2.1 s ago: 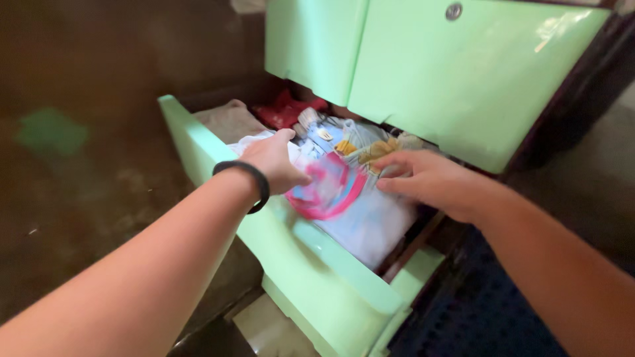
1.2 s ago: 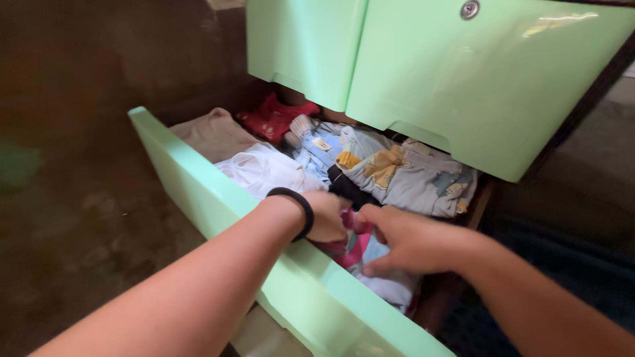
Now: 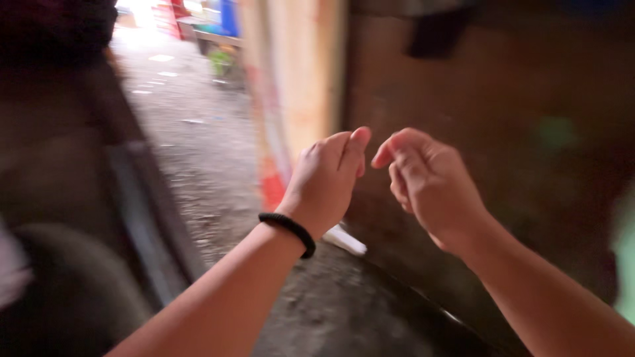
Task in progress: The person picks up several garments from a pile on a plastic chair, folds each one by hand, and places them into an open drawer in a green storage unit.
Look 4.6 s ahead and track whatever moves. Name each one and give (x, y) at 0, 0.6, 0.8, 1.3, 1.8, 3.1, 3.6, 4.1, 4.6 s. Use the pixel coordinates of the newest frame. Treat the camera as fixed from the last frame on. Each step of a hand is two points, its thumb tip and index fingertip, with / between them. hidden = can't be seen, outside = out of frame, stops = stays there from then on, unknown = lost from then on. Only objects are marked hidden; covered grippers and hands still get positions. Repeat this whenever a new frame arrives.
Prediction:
pink printed T-shirt: hidden outside outside outside outside (521, 241) outside outside outside
left hand: (362, 135)/(353, 169) outside outside outside outside (494, 174)/(504, 187) outside outside outside
right hand: (397, 144)/(383, 166) (76, 269)/(78, 267) (76, 248)/(93, 253) (67, 244)/(87, 248) (63, 204)/(59, 210) (568, 236)/(532, 214) outside outside outside

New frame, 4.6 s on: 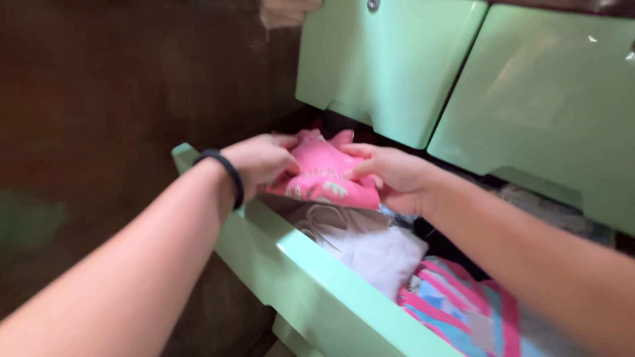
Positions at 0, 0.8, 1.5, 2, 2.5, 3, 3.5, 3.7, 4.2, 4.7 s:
pink printed T-shirt: (322, 172) (319, 143) (317, 155) stops
left hand: (295, 173)/(309, 140) (312, 162)/(316, 153) (371, 149)/(373, 159) (634, 183)/(578, 227) unknown
right hand: (349, 176)/(335, 150) (342, 170)/(347, 156) (377, 173)/(371, 168) outside unknown

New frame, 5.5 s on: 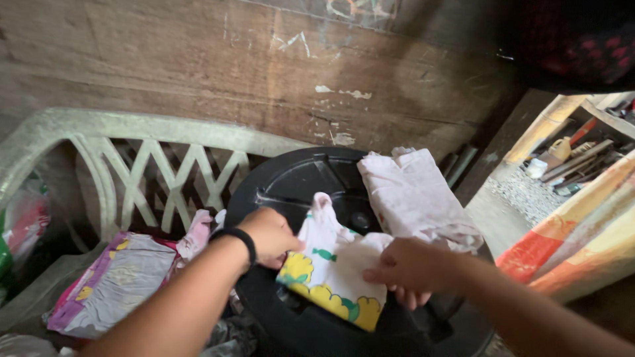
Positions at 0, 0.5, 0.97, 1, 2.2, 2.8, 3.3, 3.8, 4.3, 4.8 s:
white top with yellow and green print: (335, 263) (344, 238) (491, 244) (509, 246) hidden hidden hidden hidden hidden hidden
left hand: (304, 245)/(293, 251) (332, 215)/(342, 220) (464, 227)/(495, 199) (481, 230)/(514, 198) unknown
right hand: (368, 275)/(396, 291) (376, 230)/(362, 242) (557, 226)/(509, 221) (580, 231)/(535, 224) unknown

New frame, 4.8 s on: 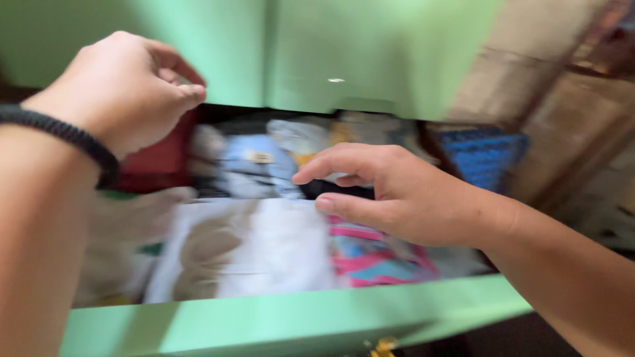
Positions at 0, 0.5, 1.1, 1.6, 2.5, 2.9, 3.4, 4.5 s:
left hand: (202, 89)/(195, 89) outside/(580, 212) outside outside unknown
right hand: (322, 206)/(297, 186) outside outside unknown

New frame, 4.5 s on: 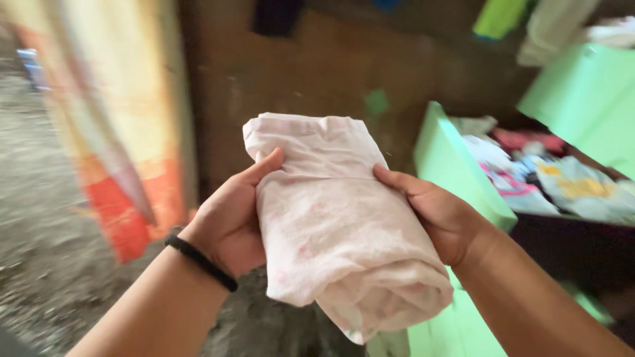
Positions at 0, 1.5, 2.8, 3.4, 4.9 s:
pale pinkish-white folded garment: (337, 220) (552, 117) (621, 152) (620, 152) (621, 97)
left hand: (281, 149)/(327, 165) (547, 74)/(553, 88) outside outside outside
right hand: (373, 169)/(336, 190) (585, 92)/(586, 94) outside outside outside

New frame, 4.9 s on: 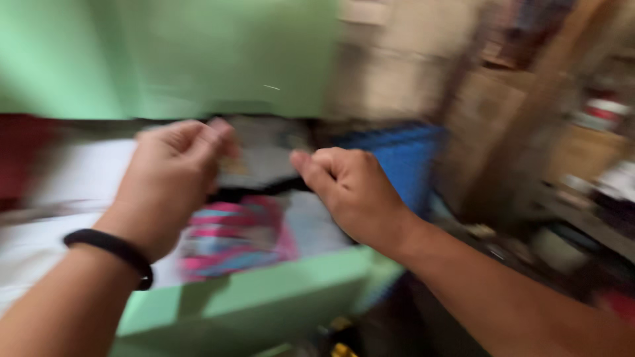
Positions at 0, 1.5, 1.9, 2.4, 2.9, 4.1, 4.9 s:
white garment with red flowers: hidden hidden hidden hidden outside outside (339, 243)

